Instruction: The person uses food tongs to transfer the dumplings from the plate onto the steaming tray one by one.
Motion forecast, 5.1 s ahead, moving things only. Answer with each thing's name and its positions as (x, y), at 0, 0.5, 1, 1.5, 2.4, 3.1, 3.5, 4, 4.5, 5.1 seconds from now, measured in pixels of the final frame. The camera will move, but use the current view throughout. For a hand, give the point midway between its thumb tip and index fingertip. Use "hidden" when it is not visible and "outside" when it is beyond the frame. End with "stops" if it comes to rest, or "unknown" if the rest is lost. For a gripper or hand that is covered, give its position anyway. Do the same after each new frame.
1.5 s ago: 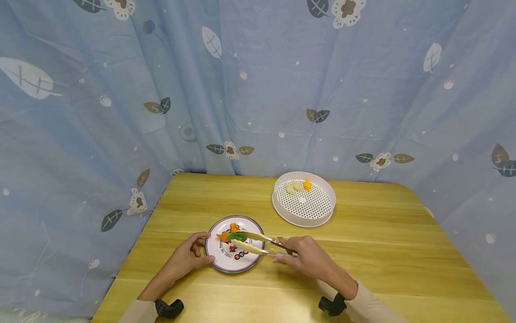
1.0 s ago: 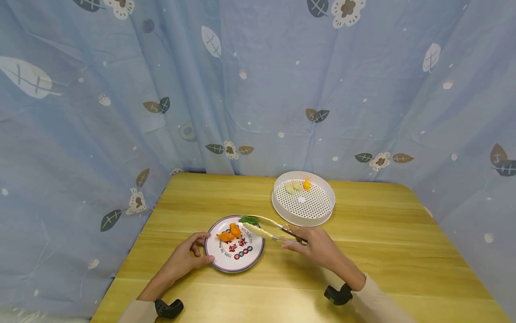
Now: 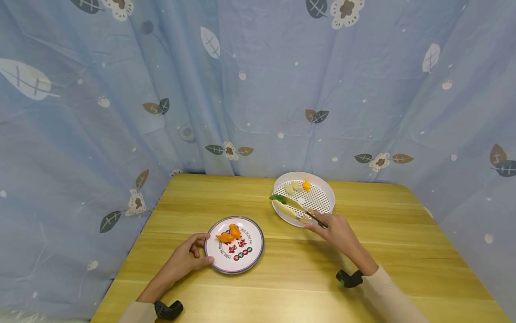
cream-tipped metal food tongs: (301, 214) (308, 207) (306, 207) (305, 207) (289, 213) (271, 229) (266, 233) (263, 239) stops
right hand: (306, 219) (312, 212) (309, 213) (309, 212) (292, 219) (275, 238) (270, 239) (265, 244) stops

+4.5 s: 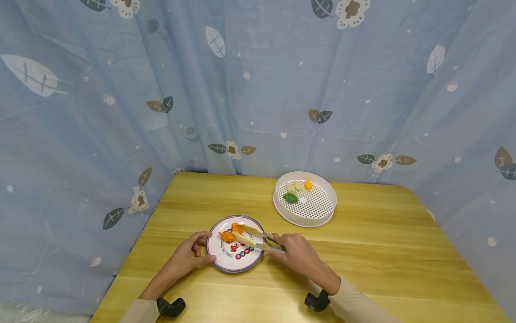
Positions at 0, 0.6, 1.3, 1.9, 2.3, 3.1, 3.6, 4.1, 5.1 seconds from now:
cream-tipped metal food tongs: (263, 240) (264, 240) (274, 231) (291, 219) (304, 215) (321, 206) (320, 205) (320, 206) (295, 214)
orange dumpling: (237, 229) (238, 226) (248, 216) (266, 201) (280, 196) (303, 190) (304, 191) stops
right hand: (266, 246) (267, 244) (276, 237) (294, 225) (307, 220) (325, 211) (324, 213) (325, 215) (298, 218)

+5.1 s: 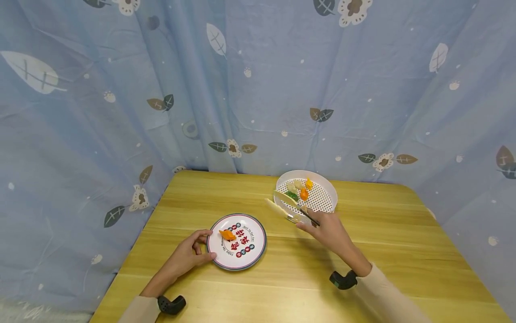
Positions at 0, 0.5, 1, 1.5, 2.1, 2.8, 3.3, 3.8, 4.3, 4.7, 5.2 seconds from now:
cream-tipped metal food tongs: (296, 213) (279, 226) (267, 236) (263, 240) (253, 244) (252, 244) (258, 240) (271, 231) (287, 222) (303, 217) (319, 210)
orange dumpling: (228, 235) (228, 235) (228, 235) (228, 235) (228, 235) (227, 234) (231, 228) (242, 217) (261, 206) (279, 198) (298, 190)
right hand: (298, 217) (282, 235) (269, 241) (266, 244) (258, 248) (257, 248) (262, 243) (274, 239) (290, 229) (307, 223) (323, 218)

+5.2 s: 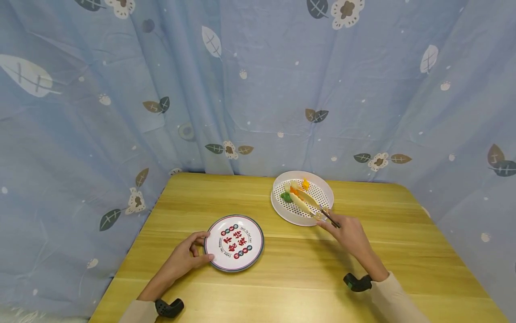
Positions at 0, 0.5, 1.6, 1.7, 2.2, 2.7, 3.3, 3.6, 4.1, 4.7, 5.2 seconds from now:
cream-tipped metal food tongs: (316, 210) (326, 208) (325, 204) (325, 204) (326, 204) (325, 204) (304, 214) (291, 225) (277, 241) (270, 247) (269, 248)
orange dumpling: (294, 190) (309, 190) (312, 193) stops
right hand: (320, 218) (329, 215) (332, 217) (332, 216) (332, 216) (328, 208) (305, 219) (293, 229) (281, 249) (275, 250) (275, 252)

